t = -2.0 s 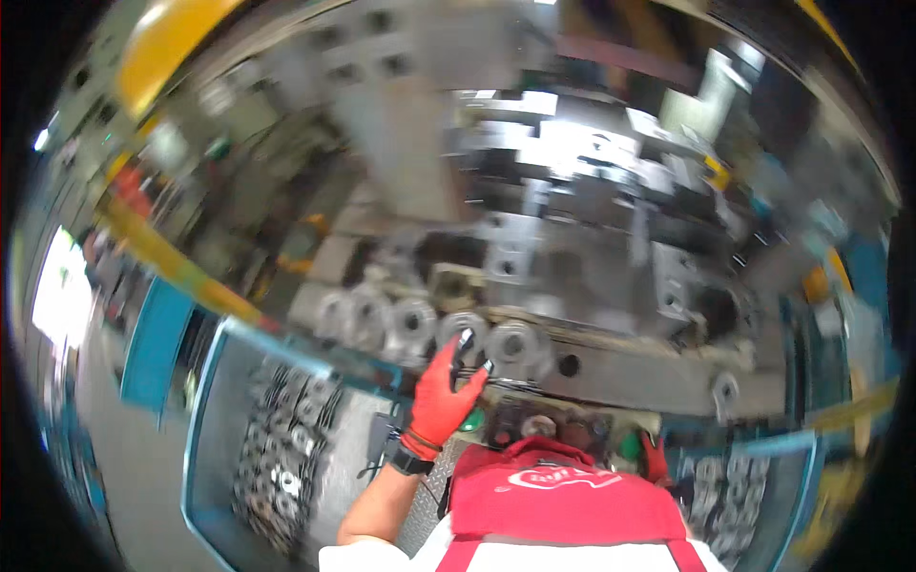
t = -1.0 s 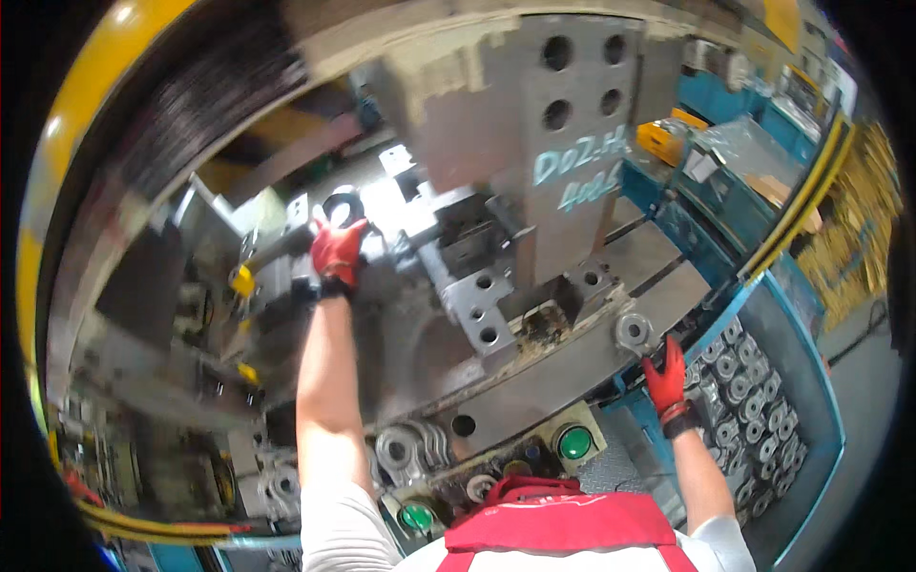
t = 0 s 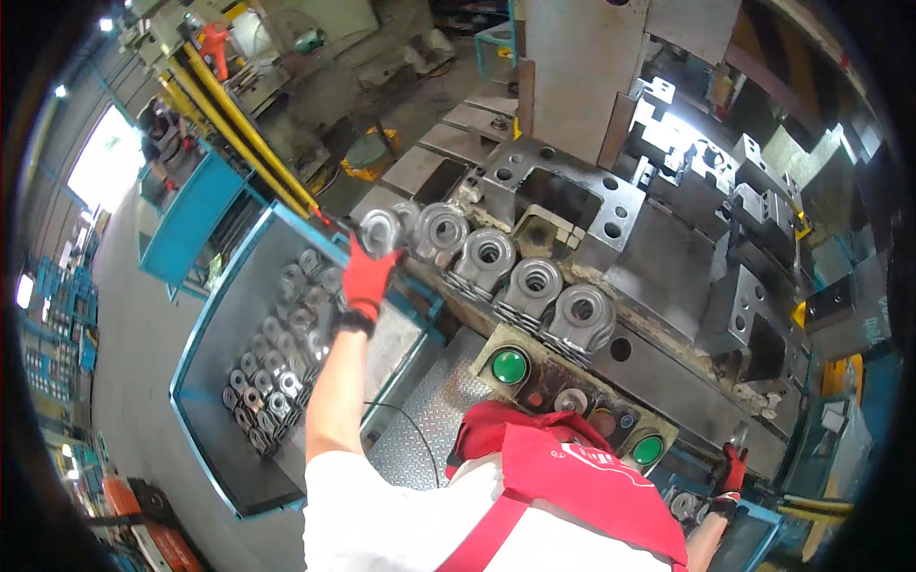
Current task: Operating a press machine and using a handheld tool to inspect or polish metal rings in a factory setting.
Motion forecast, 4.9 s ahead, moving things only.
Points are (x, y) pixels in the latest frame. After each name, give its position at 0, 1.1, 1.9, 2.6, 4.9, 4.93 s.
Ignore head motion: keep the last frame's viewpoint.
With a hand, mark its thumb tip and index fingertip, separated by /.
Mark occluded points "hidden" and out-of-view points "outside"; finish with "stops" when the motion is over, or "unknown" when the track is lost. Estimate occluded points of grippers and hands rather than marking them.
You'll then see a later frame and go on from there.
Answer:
stamped metal ring plate: (379, 233) (416, 203) (417, 205) (411, 211) stops
stamped metal ring plate: (739, 436) (768, 164) (774, 157) hidden hidden hidden
left hand: (399, 253)/(348, 234) (422, 232)/(399, 199) (421, 236)/(401, 204) (376, 255)/(355, 247) (490, 364)/(473, 345) (489, 364)/(473, 346)
right hand: (728, 453)/(736, 444) (734, 163)/(763, 154) (750, 161)/(772, 146) (706, 159)/(743, 156) (635, 453)/(655, 455) (635, 453)/(654, 454)

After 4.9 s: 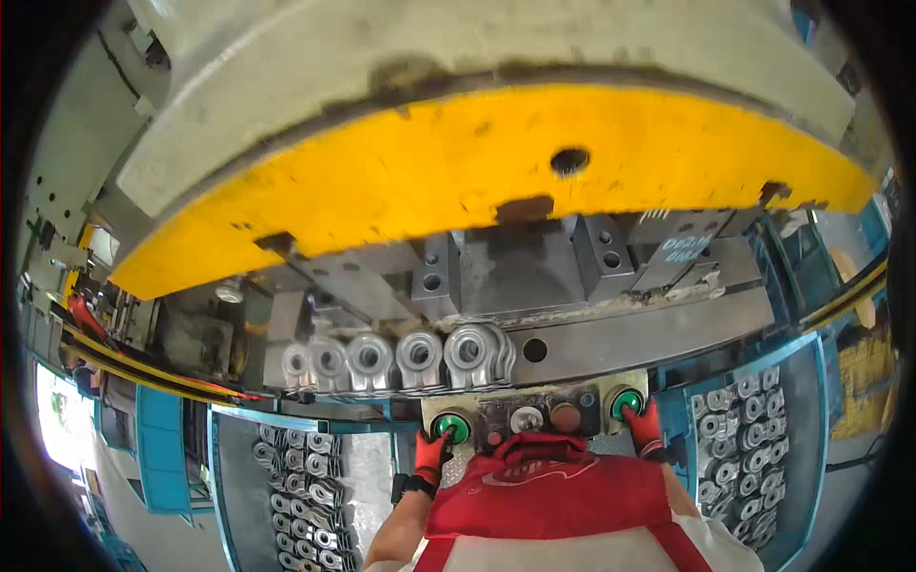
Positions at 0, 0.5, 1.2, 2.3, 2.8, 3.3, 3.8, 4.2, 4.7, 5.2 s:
stamped metal ring plate: hidden hidden (510, 128) (300, 428) (281, 365) (272, 362) (286, 363) (288, 375) (284, 435) (306, 528)
stack of metal ring plates: (298, 368) (298, 368) (298, 368) (298, 368) (298, 368) (295, 362) (308, 364) (311, 375) (309, 427) (327, 525)
left hand: (447, 432)/(428, 426) (450, 433)/(423, 421) (531, 145)/(486, 116) (344, 427)/(288, 423) (321, 379)/(284, 360) (314, 365)/(283, 358) (312, 379)/(321, 373) (324, 391)/(328, 378) (313, 436)/(315, 427) (337, 532)/(338, 523)
right hand: (624, 409)/(644, 394) (625, 410)/(644, 396) (620, 421)/(639, 407) (602, 407)/(602, 373) (366, 448)/(367, 415) (300, 357)/(295, 336) (312, 360)/(312, 340) (312, 379)/(306, 354) (298, 430)/(285, 411) (316, 480)/(301, 460)

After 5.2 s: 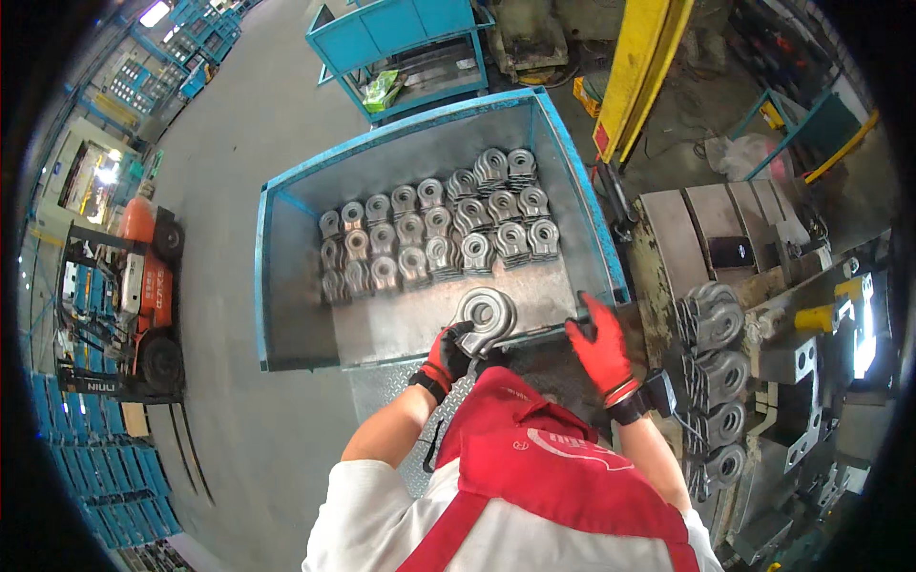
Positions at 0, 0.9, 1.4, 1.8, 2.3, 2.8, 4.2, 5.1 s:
stamped metal ring plate: (485, 316) (464, 178) stops
stack of metal ring plates: (482, 320) (463, 180) stops
left hand: (470, 327)/(480, 321) (457, 188)/(466, 185) (478, 206)/(481, 207) (480, 229)/(488, 229) (511, 314)/(519, 320) (712, 326)/(702, 287) (690, 295)/(688, 297) (674, 306)/(679, 319)
right hand: (573, 326)/(589, 295) (607, 274)/(638, 255) (609, 280)/(639, 263) (606, 273)/(634, 258) (565, 308)/(595, 285) (634, 412)/(645, 399) (702, 306)/(732, 306) (708, 312)/(738, 311)

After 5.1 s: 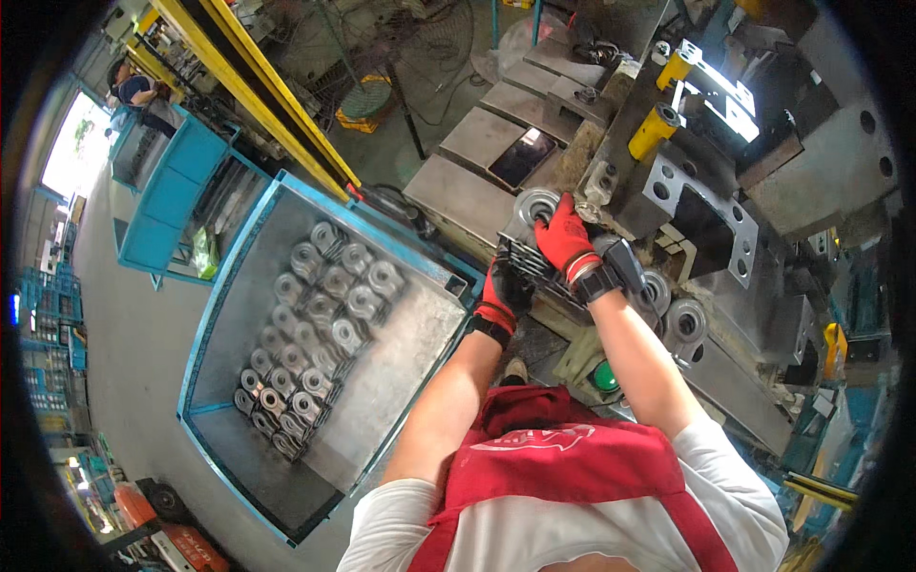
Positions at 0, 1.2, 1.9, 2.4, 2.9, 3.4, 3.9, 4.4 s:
stack of metal ring plates: (535, 223) (375, 337) (287, 353) (281, 311) (267, 321) stops
left hand: (504, 246)/(520, 252) (397, 339)/(400, 321) (325, 363)/(318, 353) (323, 326)/(316, 322) (302, 337)/(308, 334) (361, 368)/(378, 367) (517, 308)/(530, 307) (530, 267)/(553, 264)
right hand: (539, 223)/(568, 193) (402, 327)/(404, 281) (435, 263)/(449, 222) (460, 263)/(466, 224) (436, 267)/(447, 231) (420, 349)/(427, 315) (605, 324)/(624, 297) (597, 272)/(618, 243)

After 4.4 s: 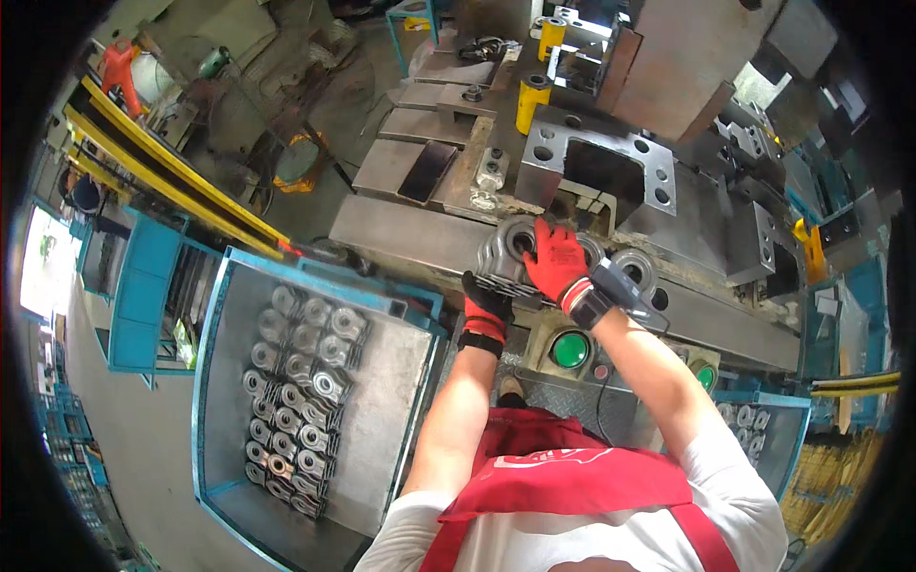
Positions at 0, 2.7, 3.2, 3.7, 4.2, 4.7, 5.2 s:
stack of metal ring plates: (511, 250) (268, 384) (249, 408) stops
stack of metal ring plates: (584, 255) (584, 255) (584, 255) (584, 255) (572, 265) (556, 283) (485, 324)
stamped metal ring plate: hidden hidden hidden hidden hidden (586, 289) (566, 263)
left hand: (465, 272)/(490, 263) (293, 386)/(296, 386) (314, 418)/(319, 417) (464, 378)/(476, 370) (563, 268)/(570, 263) (537, 287)/(543, 279) (472, 330)/(480, 318)
right hand: (527, 256)/(540, 222) (280, 419)/(270, 398) (388, 439)/(385, 422) (496, 424)/(498, 398) (602, 351)/(599, 340) (594, 340)/(591, 326) (550, 291)/(571, 262)

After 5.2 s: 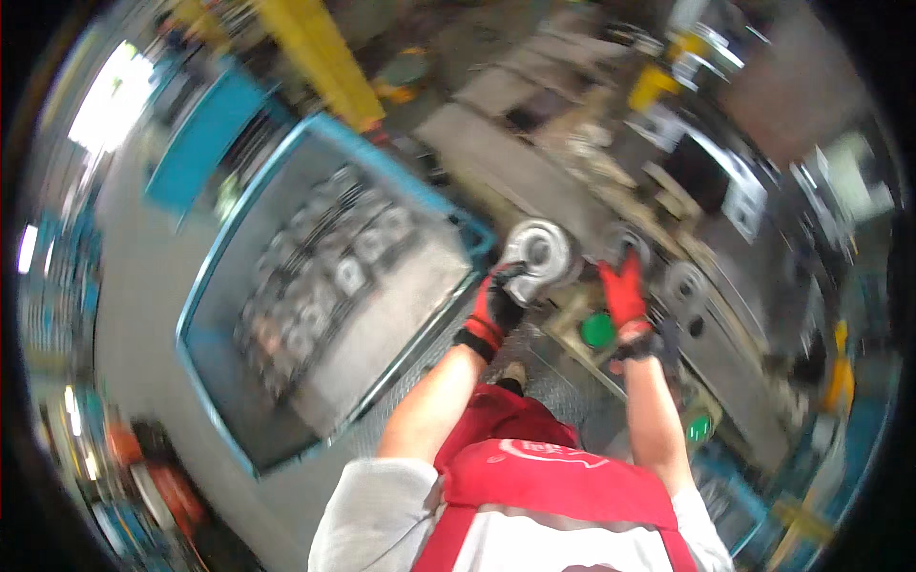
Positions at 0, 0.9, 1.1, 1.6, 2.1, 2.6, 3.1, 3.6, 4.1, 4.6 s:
stack of metal ring plates: (535, 257) (259, 342) (240, 316) (245, 292) (245, 294) (245, 295) (245, 295) hidden hidden hidden
stamped metal ring plate: (625, 249) hidden hidden hidden hidden (617, 260) (611, 252) (673, 314) (704, 301) (695, 300)
left hand: (516, 267)/(527, 259) (279, 356)/(288, 348) (258, 328)/(262, 319) (264, 299)/(271, 296) (337, 334)/(342, 326) (380, 349)/(386, 335) (571, 262)/(570, 261) (582, 358)/(586, 358) (626, 290)/(631, 275) (659, 302)/(653, 272)
right hand: (601, 266)/(631, 250) (458, 195)/(480, 162) (473, 193)/(491, 156) (473, 194)/(485, 156) (399, 242)/(407, 210) (456, 350)/(476, 331) (580, 357)/(590, 338) (639, 330)/(627, 312) (696, 305)/(695, 298) (688, 303)/(702, 302)

